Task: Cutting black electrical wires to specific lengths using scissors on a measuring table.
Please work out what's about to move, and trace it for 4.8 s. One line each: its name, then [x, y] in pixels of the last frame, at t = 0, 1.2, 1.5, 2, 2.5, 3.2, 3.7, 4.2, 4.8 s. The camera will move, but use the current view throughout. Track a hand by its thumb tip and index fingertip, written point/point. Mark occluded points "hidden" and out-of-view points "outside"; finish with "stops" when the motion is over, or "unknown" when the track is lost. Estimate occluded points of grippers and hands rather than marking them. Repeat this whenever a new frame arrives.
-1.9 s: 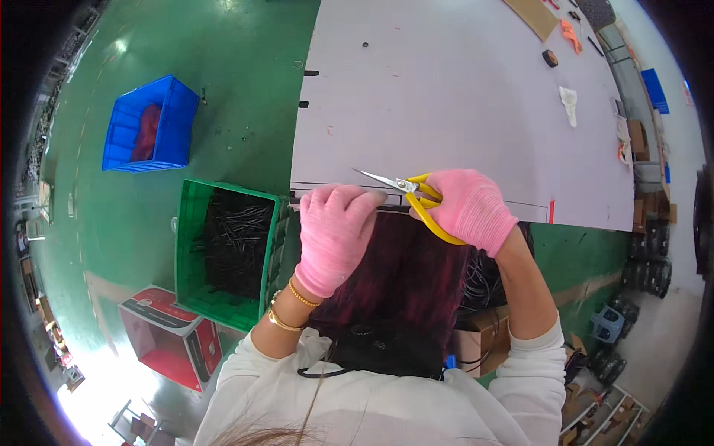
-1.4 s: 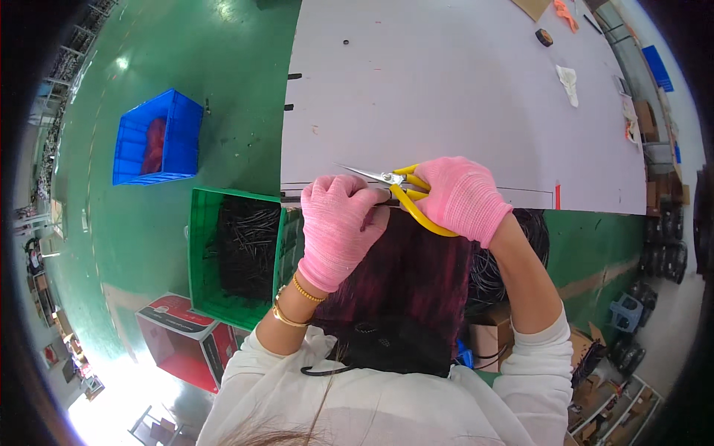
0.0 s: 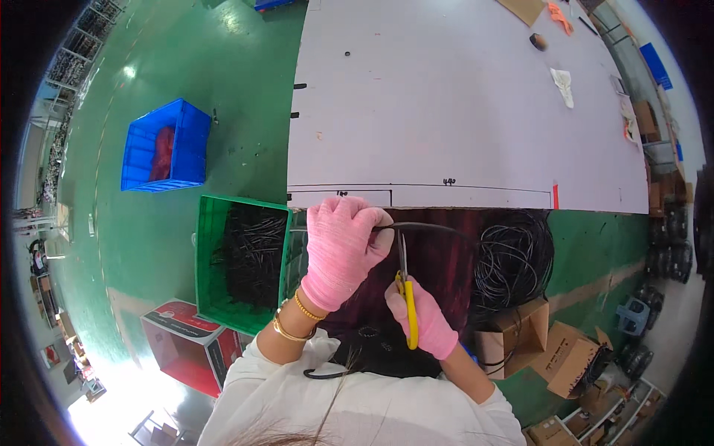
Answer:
yellow-handled scissors: [406, 285] [401, 290] [411, 293] [470, 275] [422, 213] [430, 209] [426, 209] [423, 194] [410, 182]
long black wire: [424, 226] [439, 236] [447, 243] [415, 249] [381, 212] [400, 207] [396, 207] [388, 205] [387, 203]
left hand: [378, 230]/[383, 224] [395, 259]/[417, 238] [396, 259]/[417, 242] [302, 273]/[319, 247] [351, 234]/[351, 221] [373, 219]/[376, 203] [369, 219]/[376, 203] [365, 215]/[367, 205] [361, 212]/[363, 201]
right hand: [393, 283]/[390, 300] [379, 300]/[386, 303] [386, 304]/[398, 303] [446, 267]/[453, 257] [415, 216]/[416, 205] [421, 216]/[427, 205] [418, 215]/[430, 206] [410, 205]/[431, 194] [413, 194]/[429, 184]

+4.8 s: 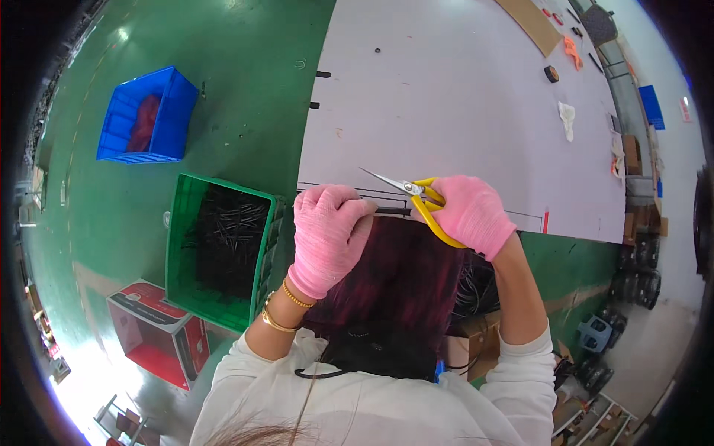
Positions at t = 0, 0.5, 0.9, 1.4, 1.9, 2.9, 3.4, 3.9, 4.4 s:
yellow-handled scissors: [416, 192] [406, 190] [403, 191] [423, 209] [396, 286] [393, 286] [394, 292] [438, 267] [435, 218]
long black wire: [393, 211] [395, 210] [392, 209] [399, 213] [430, 236] [433, 240] [450, 258] [434, 270] [426, 210]
short cut black wire piece: hidden hidden hidden hidden hidden hidden [391, 243] [392, 260] [312, 198]
left hand: [366, 217]/[372, 207] [389, 217]/[390, 205] [388, 216]/[386, 204] [381, 214]/[380, 207] [387, 233]/[391, 226] [391, 240]/[399, 227] [412, 264]/[423, 251] [416, 279]/[429, 258] [391, 221]/[414, 167]
right hand: [419, 204]/[433, 196] [416, 206]/[429, 195] [415, 204]/[426, 196] [423, 220]/[436, 216] [376, 297]/[379, 302] [374, 294]/[377, 297] [375, 303]/[380, 307] [430, 268]/[442, 261] [414, 228]/[425, 223]

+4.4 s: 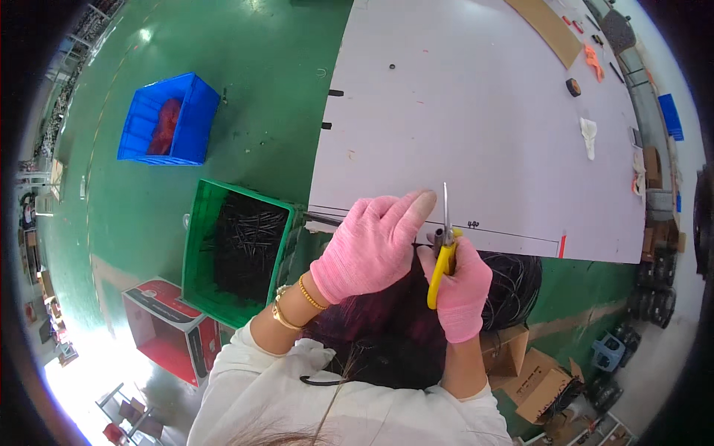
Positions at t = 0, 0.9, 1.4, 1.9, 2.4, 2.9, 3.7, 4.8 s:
yellow-handled scissors: [446, 243] [447, 260] [470, 258] [472, 251] [471, 246] [469, 249] [471, 284] [481, 296]
long black wire: [438, 234] [439, 259] [462, 260] [464, 254] [463, 251] [461, 251] [460, 296] [463, 293]
short cut black wire piece: [324, 220] [342, 223] [353, 227] [359, 229] [363, 228] [363, 227] [395, 240] [402, 230]
left hand: [402, 245]/[426, 193] [388, 260]/[404, 245] [395, 263]/[407, 242] [397, 261]/[410, 238] [400, 252]/[409, 233] [399, 254]/[410, 237] [375, 248]/[388, 236] [386, 235]/[393, 226]
right hand: [424, 252]/[437, 247] [426, 263]/[442, 257] [447, 262]/[449, 250] [448, 256]/[451, 250] [450, 255]/[449, 245] [444, 253]/[450, 244] [438, 279]/[453, 267] [450, 293]/[451, 281]

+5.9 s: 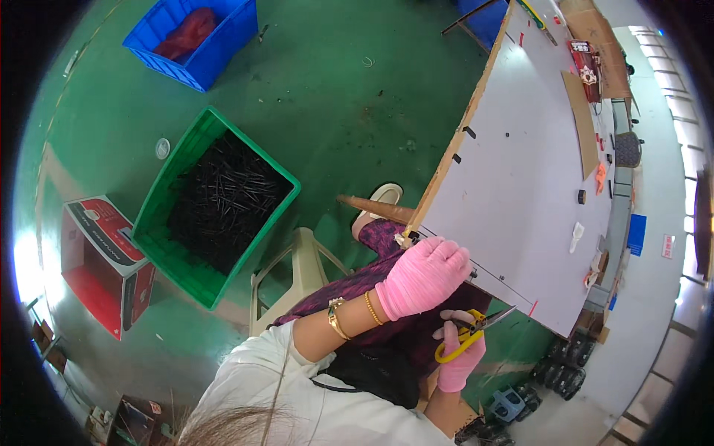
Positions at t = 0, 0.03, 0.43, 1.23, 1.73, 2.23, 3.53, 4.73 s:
yellow-handled scissors: [475, 329] [476, 330] [460, 335] [396, 339] [419, 341] [462, 323] [469, 272] [473, 259]
long black wire: [460, 323] [460, 324] [450, 330] [446, 330] [451, 330] [447, 304] [462, 278] [456, 269]
short cut black wire piece: [471, 273] [472, 274] [465, 269] [442, 258] [444, 259] hidden hidden hidden
left hand: [452, 274]/[460, 267] [452, 274]/[460, 268] [447, 268]/[457, 265] [428, 254]/[446, 254] [428, 257]/[446, 254] [318, 248]/[325, 234] [445, 279]/[455, 269] [434, 265]/[452, 262]
right hand: [450, 323]/[453, 316] [449, 323]/[453, 316] [438, 326]/[442, 317] [391, 344]/[405, 331] [404, 338]/[413, 330] [443, 313]/[456, 309] [459, 281]/[475, 276] [473, 274]/[482, 271]

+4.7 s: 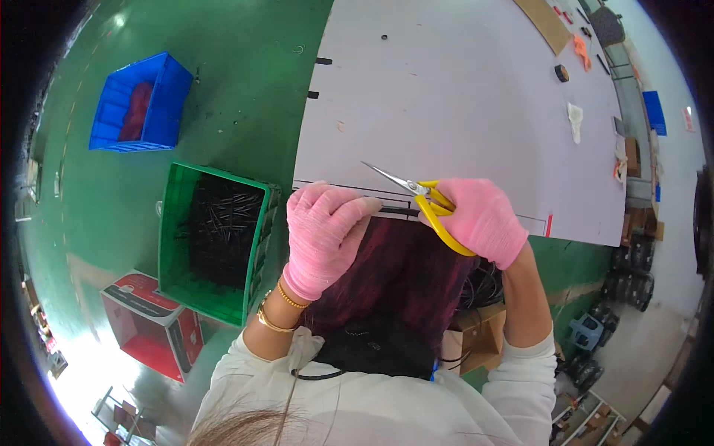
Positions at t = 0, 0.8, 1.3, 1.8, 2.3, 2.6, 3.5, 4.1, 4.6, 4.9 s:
yellow-handled scissors: [423, 192] [401, 189] [469, 256] [395, 278] [392, 277] [395, 280] [456, 316] [426, 240] [413, 219] [413, 217]
long black wire: [397, 211] [395, 212] [421, 216] [434, 231] [432, 229] [438, 232] [437, 251] [362, 213] [399, 225] [325, 196]
left hand: [364, 216]/[376, 206] [387, 217]/[394, 204] [380, 214]/[383, 203] [386, 225]/[389, 220] [383, 226]/[391, 218] [396, 240]/[412, 217] [391, 239]/[398, 233] [262, 241]/[258, 221] [383, 231]/[389, 214] [384, 228]/[389, 214]
right hand: [427, 209]/[445, 202] [417, 209]/[432, 203] [434, 255]/[443, 250] [376, 288]/[383, 292] [380, 280]/[377, 288] [375, 289]/[380, 294] [419, 303]/[433, 291] [420, 245]/[431, 238] [408, 230]/[424, 225] [407, 229]/[422, 222]

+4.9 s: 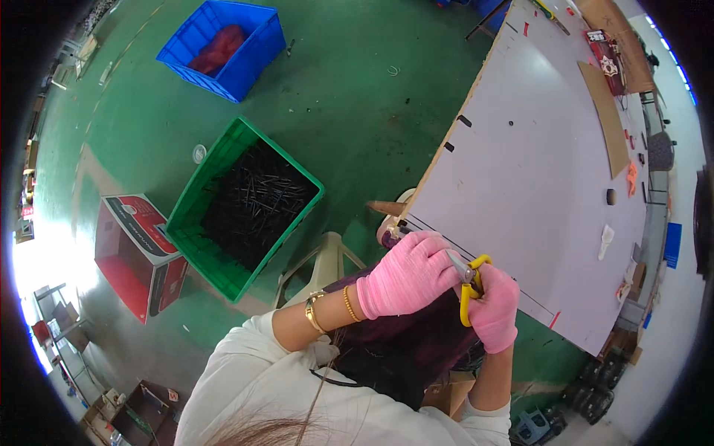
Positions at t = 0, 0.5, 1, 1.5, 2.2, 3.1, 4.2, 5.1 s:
yellow-handled scissors: [470, 278] [467, 279] [488, 272] [477, 258] [470, 253] [423, 333] [418, 326] [416, 333]
long black wire: [405, 231] [403, 228] [464, 276] [459, 271] [456, 269] [478, 295] [477, 301] [484, 314]
left hand: [445, 278]/[456, 269] [442, 277]/[457, 269] [439, 268]/[452, 266] [439, 265]/[453, 263] [450, 273]/[461, 265] [446, 278]/[454, 274] [446, 286]/[452, 285] [457, 308]/[478, 285]
right hand: [460, 286]/[476, 284] [460, 287]/[474, 284] [477, 285]/[495, 283] [476, 275]/[488, 269] [475, 273]/[484, 268] [404, 336]/[406, 338] [403, 327]/[401, 327] [403, 332]/[398, 334]

